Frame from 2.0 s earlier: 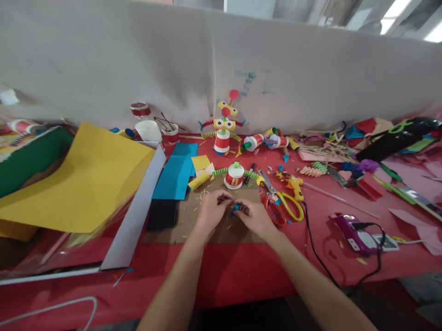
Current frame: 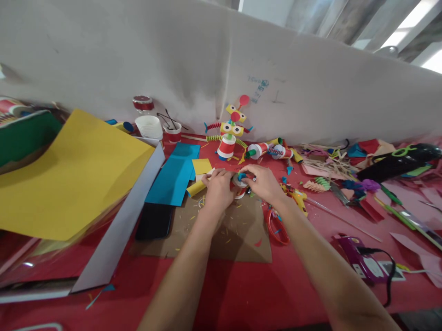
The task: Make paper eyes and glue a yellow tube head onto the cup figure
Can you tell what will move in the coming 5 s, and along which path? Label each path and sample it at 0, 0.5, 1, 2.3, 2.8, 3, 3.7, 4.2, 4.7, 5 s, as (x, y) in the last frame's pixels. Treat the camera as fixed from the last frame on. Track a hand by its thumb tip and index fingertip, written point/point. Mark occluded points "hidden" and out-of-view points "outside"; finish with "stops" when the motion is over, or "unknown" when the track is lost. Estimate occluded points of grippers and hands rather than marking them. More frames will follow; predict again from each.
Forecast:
yellow paper tube: (195, 188) (195, 188) (195, 188) (195, 188) (195, 188) (195, 188) (195, 188) (195, 188) (202, 185) (192, 174)
left hand: (237, 186)/(237, 177) (235, 185)/(236, 177) (235, 186)/(240, 180) (235, 187)/(238, 180) (235, 185)/(232, 178) (228, 190)/(228, 187) (239, 202)/(233, 191) (240, 205)/(237, 200) (199, 190)/(196, 182) (195, 183)/(191, 173)
right hand: (244, 179)/(239, 174) (254, 180)/(249, 167) (251, 184)/(246, 174) (246, 177)/(237, 169) (264, 185)/(259, 182) (252, 200)/(245, 198) (246, 204)/(240, 190) (251, 206)/(243, 192) (255, 209)/(248, 213) (257, 205)/(250, 205)

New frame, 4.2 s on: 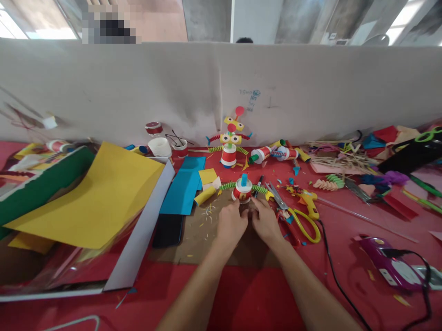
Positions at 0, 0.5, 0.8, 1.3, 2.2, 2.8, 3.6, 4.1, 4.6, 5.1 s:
yellow paper tube: (205, 195) (207, 194) (197, 185) (225, 193) (235, 204) (240, 218) stops
small beige paper piece: (213, 185) (213, 185) (213, 185) (213, 185) (213, 185) (213, 185) (216, 186) (213, 193) (212, 212) (243, 250)
left hand: (245, 210)/(243, 205) (205, 199)/(202, 191) (200, 192)/(197, 183) (218, 198)/(223, 188) (229, 211)/(232, 197) (197, 194)/(198, 195) (215, 183)/(218, 180) (216, 189)/(220, 188) (204, 206)/(201, 203) (240, 244)/(234, 247)
right hand: (257, 210)/(248, 197) (259, 213)/(252, 218) (259, 209)/(252, 209) (262, 209)/(256, 204) (279, 204)/(273, 209) (299, 199)/(288, 212) (279, 203)/(274, 201) (286, 201)/(279, 200) (298, 200)/(288, 208) (282, 260)/(274, 251)

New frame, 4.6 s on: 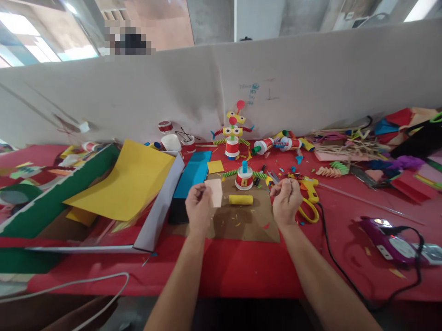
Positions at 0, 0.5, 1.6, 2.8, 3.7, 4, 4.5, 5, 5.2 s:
small beige paper piece: (214, 192) (240, 222) (246, 223) (227, 236) (217, 221) (217, 222) (226, 229) (229, 234) (219, 232)
red and yellow scissors: (300, 205) (300, 205) (300, 205) hidden (260, 300) (261, 297) (260, 296) (269, 293) (298, 291)
left hand: (207, 189)/(206, 186) (238, 219)/(234, 223) (244, 226)/(242, 219) (226, 237)/(222, 235) (215, 222)/(214, 219) (215, 223)/(214, 221) (223, 228)/(220, 232) (229, 235)/(223, 237) (220, 232)/(214, 234)
right hand: (289, 179)/(281, 188) (276, 232)/(269, 226) (253, 226)/(252, 220) unknown

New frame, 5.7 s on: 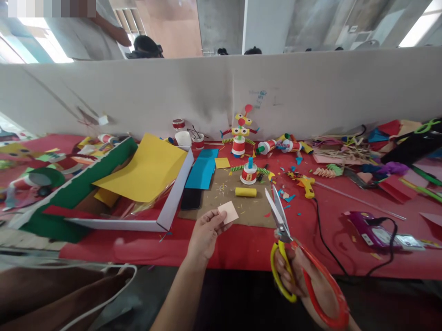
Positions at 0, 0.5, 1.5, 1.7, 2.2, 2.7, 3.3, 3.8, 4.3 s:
small beige paper piece: (228, 212) (217, 218) (231, 224) (232, 223) (235, 206) (241, 193) (247, 186) (245, 185) (245, 180)
red and yellow scissors: (289, 245) (285, 207) (289, 206) stops
left hand: (225, 212)/(222, 213) (214, 218)/(209, 215) (230, 222)/(230, 218) (231, 226)/(233, 222) (233, 202)/(237, 203) (242, 189)/(244, 189) (211, 173)/(199, 161) (235, 178)/(233, 171) (245, 182)/(243, 187)
right hand: (292, 243)/(278, 250) (281, 214)/(288, 206) (235, 223)/(234, 222) (236, 225)/(236, 227) (251, 196)/(249, 197) (242, 191)/(239, 184) (250, 185)/(248, 185) (248, 184)/(246, 184) (253, 179)/(251, 183)

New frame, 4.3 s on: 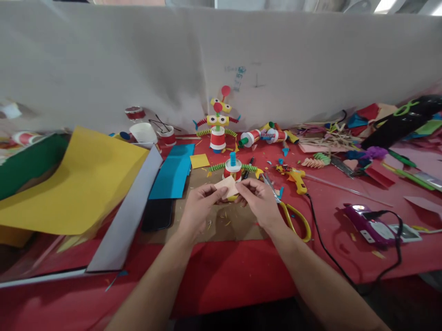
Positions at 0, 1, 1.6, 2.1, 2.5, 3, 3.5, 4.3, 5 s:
small beige paper piece: (227, 187) (227, 190) (227, 191) (227, 192) (227, 192) (226, 192) (224, 189) (223, 189) (177, 171)
left hand: (227, 189)/(226, 196) (226, 188)/(228, 193) (227, 189)/(228, 193) (227, 190)/(228, 190) (227, 191)/(226, 196) (228, 192)/(229, 190) (226, 190)/(228, 188) (223, 191)/(224, 191) (178, 174)/(176, 176)
right hand: (238, 184)/(236, 189) (231, 190)/(229, 189) (232, 189)/(232, 190) (232, 190)/(230, 190) (231, 191)/(228, 191) (230, 191)/(229, 193) (229, 191)/(229, 194) (228, 192)/(229, 194) (257, 213)/(254, 209)

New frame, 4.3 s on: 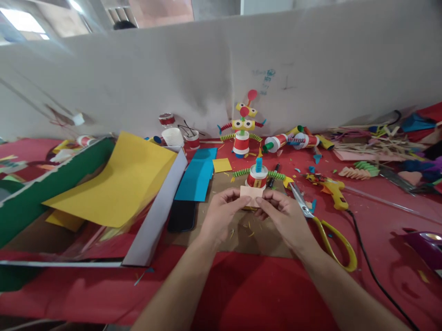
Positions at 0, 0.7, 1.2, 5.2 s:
small beige paper piece: (251, 195) (205, 173) (205, 172) (228, 176)
left hand: (252, 197)/(252, 197) (205, 177)/(204, 178) (208, 175)/(204, 178) (231, 177)/(228, 178)
right hand: (257, 199)/(257, 201) (290, 226)/(285, 220) (318, 243)/(317, 227) unknown

